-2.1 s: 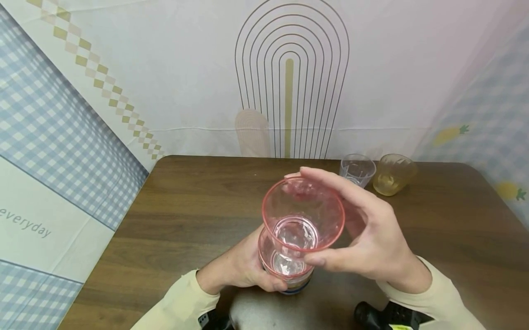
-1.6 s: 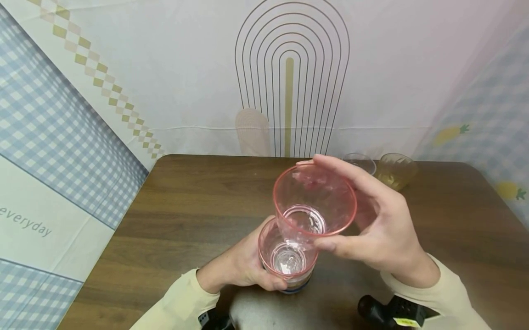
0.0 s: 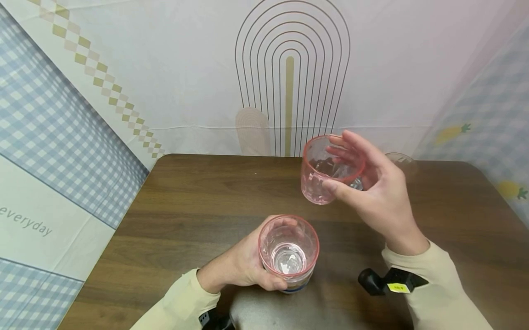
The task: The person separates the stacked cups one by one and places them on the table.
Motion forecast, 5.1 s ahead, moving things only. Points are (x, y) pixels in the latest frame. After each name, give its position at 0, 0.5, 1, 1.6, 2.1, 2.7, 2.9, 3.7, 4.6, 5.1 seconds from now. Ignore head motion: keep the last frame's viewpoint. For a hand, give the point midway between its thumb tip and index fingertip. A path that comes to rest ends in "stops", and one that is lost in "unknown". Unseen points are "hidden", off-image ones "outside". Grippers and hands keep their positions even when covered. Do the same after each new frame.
pink translucent cup: (330, 168) (330, 165) (329, 166) (327, 168) (323, 170) (321, 174) stops
right hand: (336, 160) (336, 154) (334, 156) (331, 158) (328, 161) (326, 165) (325, 166) (322, 169) (324, 171) (331, 174)

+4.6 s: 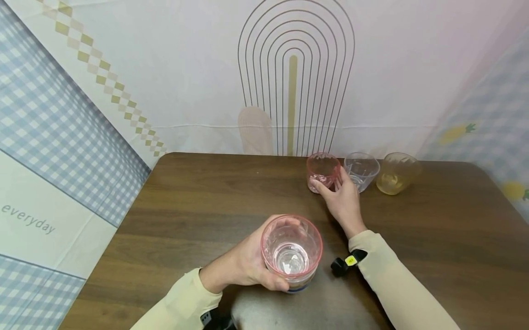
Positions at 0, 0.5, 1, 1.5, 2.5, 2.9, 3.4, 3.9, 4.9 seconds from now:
right hand: (326, 171) (334, 174) (337, 172) (337, 173) (331, 197) (328, 206) (321, 223) (302, 242) (299, 245)

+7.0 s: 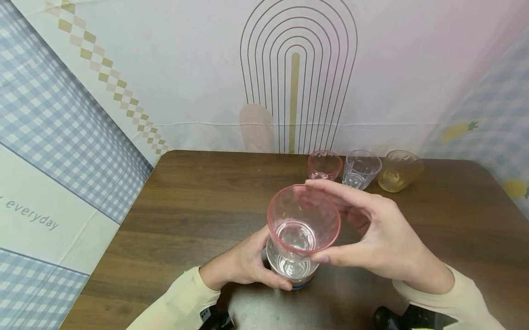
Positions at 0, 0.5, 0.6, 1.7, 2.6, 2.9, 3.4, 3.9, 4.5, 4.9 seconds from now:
pink translucent cup: (303, 224) (303, 206) (303, 204) (298, 176) (289, 175) (288, 176) (288, 179) (287, 182) (288, 175) (287, 173)
right hand: (314, 219) (314, 204) (313, 201) (305, 169) (296, 167) (295, 168) (294, 171) (293, 174) stops

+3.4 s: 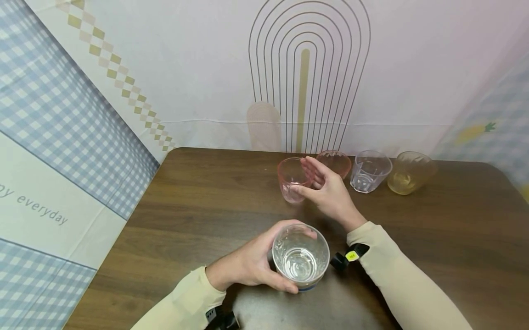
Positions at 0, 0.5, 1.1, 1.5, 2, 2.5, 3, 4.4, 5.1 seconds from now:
right hand: (302, 171) (300, 174) (300, 172) (297, 173) (297, 177) (308, 184) (322, 191) (310, 254) (309, 254)

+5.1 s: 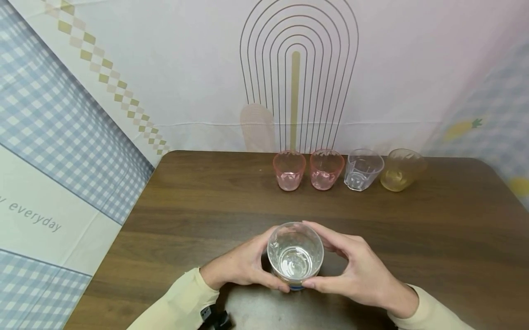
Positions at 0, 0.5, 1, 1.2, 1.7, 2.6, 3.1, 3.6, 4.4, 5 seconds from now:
clear cup: (295, 253) (300, 248) (302, 242) (306, 239) (320, 231) (356, 218) (374, 214) (387, 211) (407, 206) (416, 204)
right hand: (305, 252) (310, 248) (312, 243) (317, 241) (331, 234) (366, 223) (384, 216) (396, 213) (415, 206) (426, 203)

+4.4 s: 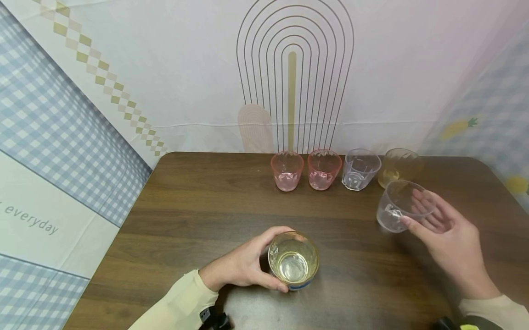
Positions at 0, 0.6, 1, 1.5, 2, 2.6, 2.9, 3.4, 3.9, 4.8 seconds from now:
clear cup: (403, 205) (412, 204) stops
right hand: (412, 205) (423, 202) (424, 202) (438, 203) (438, 202) (402, 213) (381, 216) (353, 223) (326, 237) (301, 257)

